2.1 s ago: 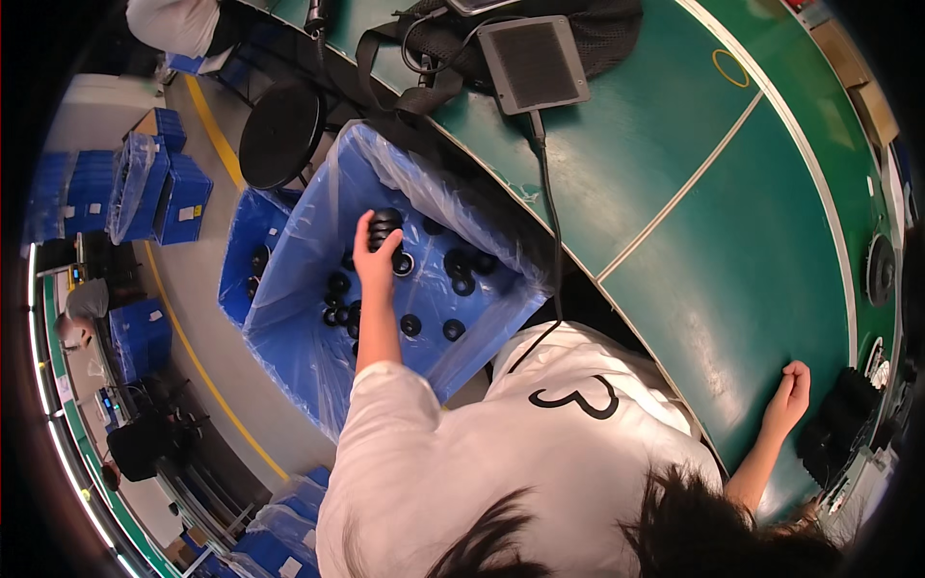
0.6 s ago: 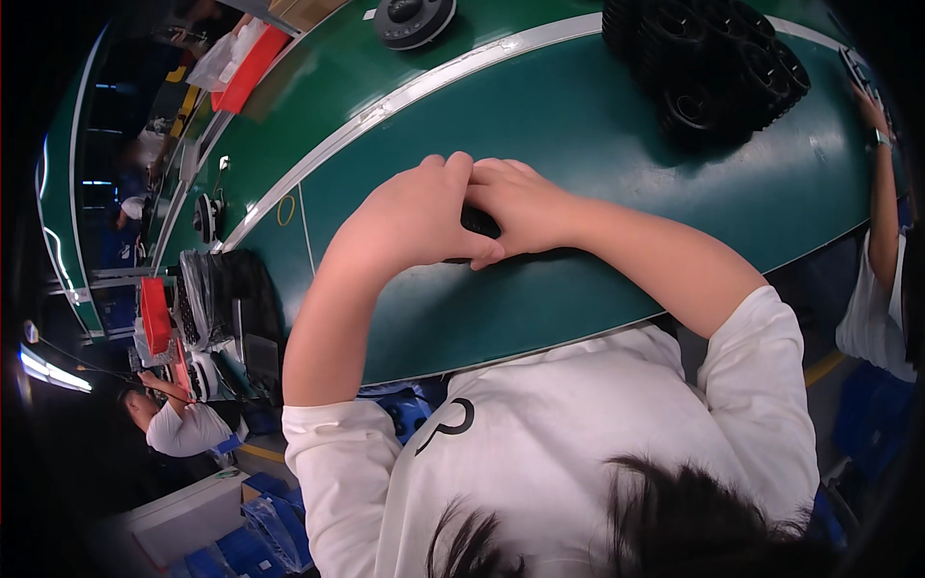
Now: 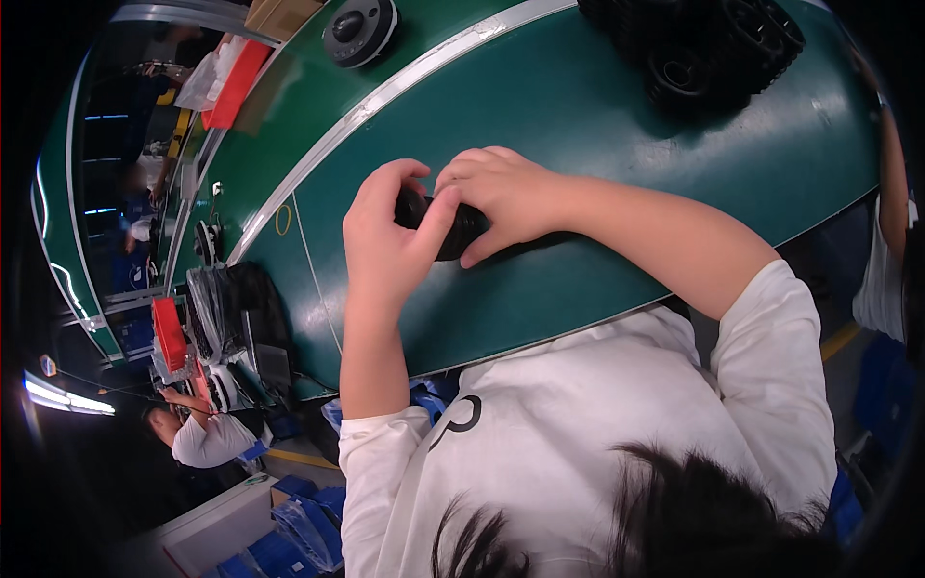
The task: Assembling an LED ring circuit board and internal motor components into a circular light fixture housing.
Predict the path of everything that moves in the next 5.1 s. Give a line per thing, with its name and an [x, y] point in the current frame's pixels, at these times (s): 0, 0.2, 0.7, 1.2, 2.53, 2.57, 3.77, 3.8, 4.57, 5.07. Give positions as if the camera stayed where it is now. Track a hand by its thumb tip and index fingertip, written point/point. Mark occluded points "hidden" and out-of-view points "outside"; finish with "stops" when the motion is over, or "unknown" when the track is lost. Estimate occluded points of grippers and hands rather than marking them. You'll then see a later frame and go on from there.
stack of black plastic rings: [445, 224] [439, 224] [449, 226] [439, 224] [686, 17] [688, 17] [712, 6] [713, 5] [704, 8] outside
left hand: [449, 196]/[426, 176] [437, 194]/[421, 175] [470, 248]/[426, 173] [479, 252]/[412, 197] [699, 83]/[630, 14] [700, 83]/[631, 13] [699, 67]/[644, 12] [703, 66]/[647, 11] [711, 64]/[669, 23] [677, 38]/[640, 11]
right hand: [474, 261]/[447, 204] [473, 261]/[447, 203] [480, 252]/[448, 202] [527, 252]/[483, 184] [646, 268]/[637, 216] [646, 268]/[637, 217] [708, 49]/[702, 9] [710, 47]/[704, 8] [724, 28]/[706, 5] [718, 21]/outside

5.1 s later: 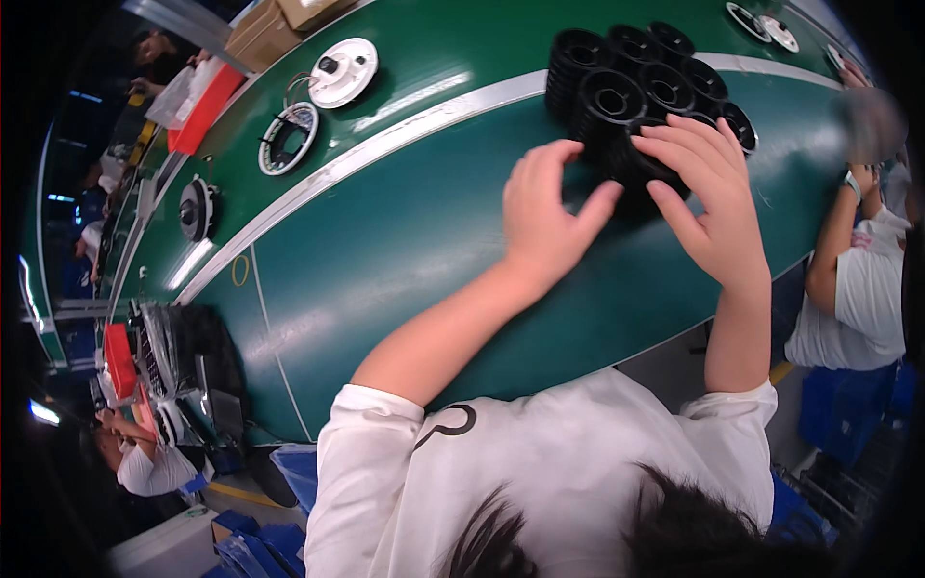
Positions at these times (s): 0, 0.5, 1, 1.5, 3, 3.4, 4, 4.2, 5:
stack of black plastic rings: [640, 166] [658, 146] [662, 143] [671, 142] [695, 126] stops
round housing with LED ring board: [289, 139] [289, 139] [292, 125] [281, 112] [381, 178] [348, 154] [303, 178] [310, 181] [343, 208]
white disc with motor assembly: [343, 72] [343, 72] [343, 72] [343, 72] [508, 291] [475, 304] [457, 312] [446, 294] [446, 329]
left hand: [606, 190]/[567, 143] [241, 171]/[246, 181] [246, 179]/[250, 183] [226, 187]/[236, 182] [206, 151]/[252, 101] [379, 247]/[345, 175] [313, 233]/[313, 218] [319, 232]/[325, 217] [251, 306]/[333, 239]
right hand: [667, 186]/[651, 148] [676, 180]/[671, 133] [685, 173]/[681, 121] [697, 169]/[694, 119] [433, 146]/[409, 122] [401, 170]/[383, 205] [380, 263]/[420, 280] [412, 145]/[428, 128] [406, 129]/[355, 91]

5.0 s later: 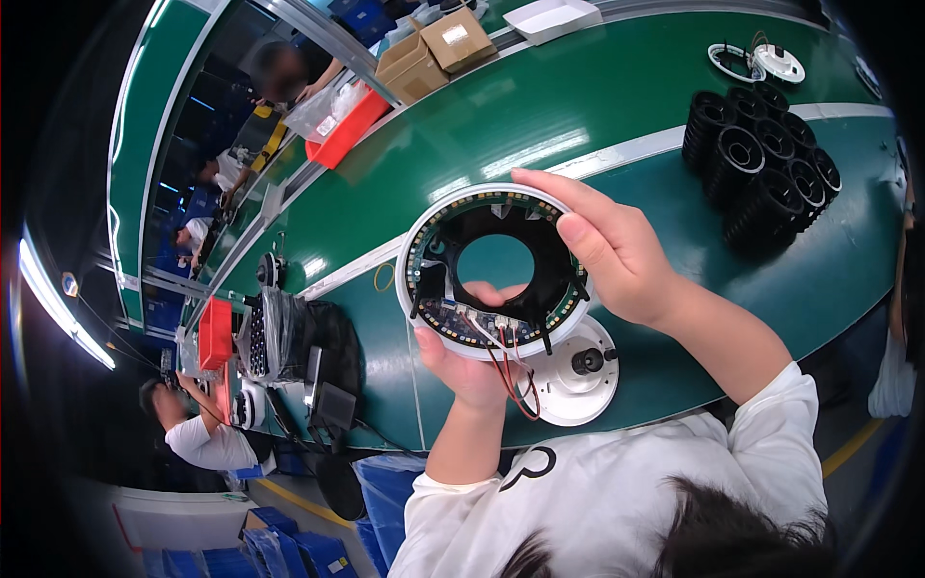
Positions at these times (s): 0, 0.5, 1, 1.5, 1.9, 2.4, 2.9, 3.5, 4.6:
round housing with LED ring board: [496, 270] [500, 278] [508, 265] [454, 251] [428, 260] [447, 276] [447, 267] [429, 268] [478, 271]
white disc with motor assembly: [569, 371] [569, 371] [569, 371] [564, 359] [564, 369] [553, 333] [550, 345] [553, 327] [554, 348]
left hand: [407, 330]/[486, 293] [431, 344]/[414, 273] [436, 327]/[466, 253] [478, 302]/[468, 283] [472, 296]/[443, 295] [484, 314]/[449, 307] [492, 325]/[452, 296] [465, 323]/[430, 289] [506, 334]/[468, 271]
right hand: [567, 222]/[526, 184] [573, 220]/[526, 179] [591, 211]/[543, 168] [545, 281]/[513, 300] [521, 369]/[529, 347] [544, 313]/[526, 304] [534, 313]/[530, 304] [686, 231]/[682, 211] [531, 299]/[507, 288]

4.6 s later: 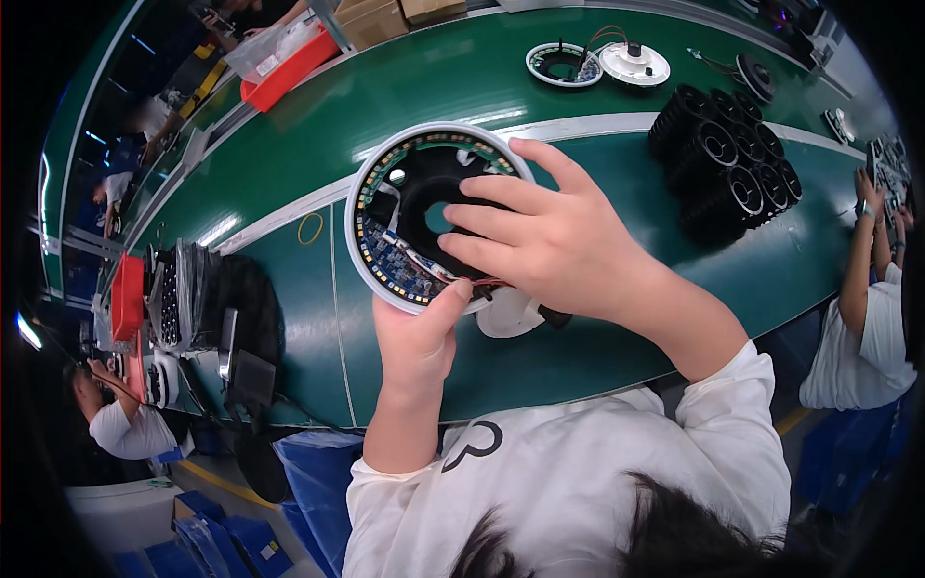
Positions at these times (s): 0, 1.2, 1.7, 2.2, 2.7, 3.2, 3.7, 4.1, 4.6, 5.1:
round housing with LED ring board: [441, 218] [398, 199] [428, 193] [463, 181] [464, 242] [529, 280] [512, 261] [526, 264] [534, 260] [556, 261]
white disc with motor assembly: [515, 306] [481, 311] [494, 310] [517, 297] [624, 227] [537, 264] [581, 272] [571, 274] [575, 269] [561, 306]
black plastic ring insert: [441, 214] [401, 200] [430, 194] [462, 179] [463, 240] hidden hidden hidden hidden hidden
left hand: [469, 288]/[427, 218] [405, 260]/[389, 216] [424, 251]/[413, 209] [475, 261]/[438, 209] [500, 303]/[473, 258] [549, 312]/[539, 276] [567, 329]/[519, 271] [579, 339]/[522, 276] [574, 369]/[534, 275] [527, 322]/[517, 261]
right hand: [495, 253]/[473, 239] [523, 314]/[529, 304] [562, 376]/[577, 354] [548, 313]/[512, 323] [600, 267]/[581, 246] [583, 282]/[614, 278] [616, 292]/[634, 204] [605, 291]/[633, 193] [618, 286]/[632, 191] [597, 339]/[588, 226]

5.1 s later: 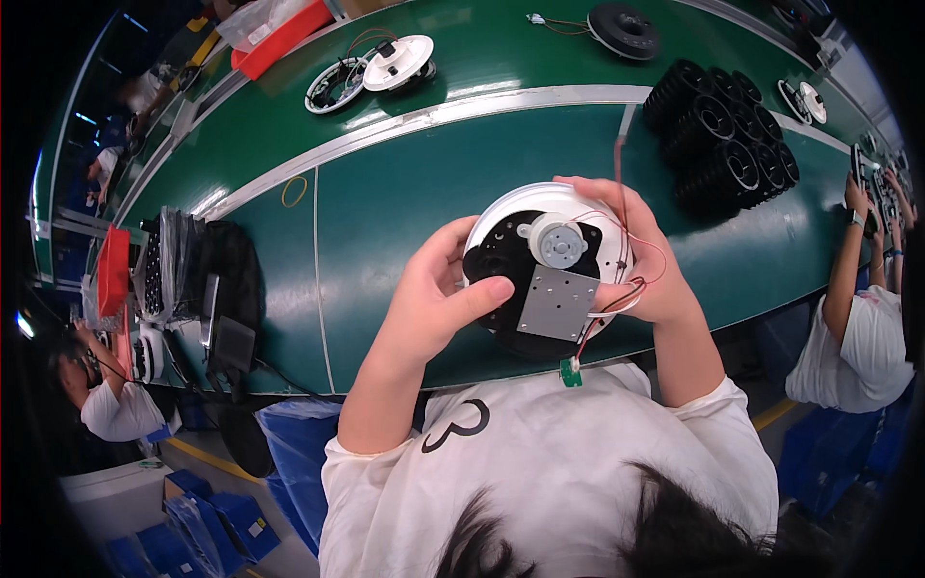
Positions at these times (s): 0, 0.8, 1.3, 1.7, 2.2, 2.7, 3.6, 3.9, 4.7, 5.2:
round housing with LED ring board: [542, 224] [586, 261] [552, 247] [537, 248] [426, 153] outside [267, 88] stops
white disc with motor assembly: [546, 272] [566, 286] [531, 268] [524, 279] [460, 165] outside [293, 93] stops
round housing with LED ring board: [335, 85] [335, 85] [335, 85] [335, 85] [335, 85] [335, 85] [200, 98] outside [680, 73] [724, 100]
white disc with motor assembly: [397, 62] [397, 62] [397, 62] [397, 62] [397, 62] [397, 62] [291, 118] [281, 125] [747, 330] [721, 303]
left hand: [511, 286]/[502, 225] [504, 297]/[517, 242] [453, 275]/[479, 236] [478, 312]/[486, 241] [446, 222]/[397, 159] [423, 89]/[419, 50] [175, 143]/[172, 150] [167, 56]/[171, 50] [475, 73]/[462, 8] [550, 124]/[537, 90]
right hand: [583, 306]/[576, 191] [622, 266]/[589, 233] [620, 265]/[587, 211] [605, 282]/[579, 211] [606, 212]/[590, 194] [633, 218]/[622, 209] [637, 226]/[626, 217] [641, 215]/[628, 198] [599, 220]/[583, 225] [606, 215]/[595, 230]

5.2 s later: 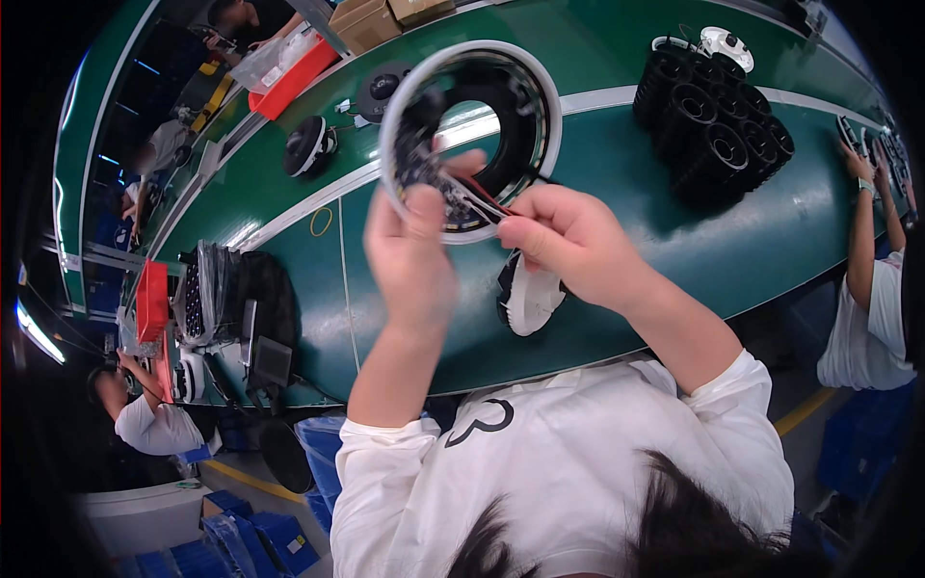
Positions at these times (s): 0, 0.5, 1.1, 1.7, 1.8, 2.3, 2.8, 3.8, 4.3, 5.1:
round housing with LED ring board: [471, 140] [475, 148] [481, 170] [483, 180] [487, 178] [450, 160] [423, 152] [466, 178] [436, 187] [446, 197]
white disc with motor assembly: [530, 293] [529, 278] [515, 308] [508, 307] [516, 305] [502, 291] [503, 277] [520, 305] [525, 286] [516, 309]
black plastic ring insert: [726, 146] [726, 146] [726, 146] [726, 146] [726, 146] [726, 146] [726, 146] [726, 146] [720, 144] [453, 201]
left hand: [421, 180]/[432, 146] [463, 171]/[477, 176] [368, 218]/[470, 179] [372, 215]/[468, 176] [372, 213]/[480, 191] [438, 202]/[454, 192] [470, 208]/[430, 181] [473, 246]/[454, 190] [441, 248]/[407, 192] [462, 262]/[441, 202]
right hand: [506, 233]/[511, 244] [502, 231]/[512, 242] [587, 114]/[543, 70] [589, 132]/[536, 72] [590, 134]/[539, 74] [583, 180]/[581, 161] [492, 246]/[511, 200] [525, 248]/[512, 239] [714, 167]/[722, 153] [511, 231]/[479, 216]

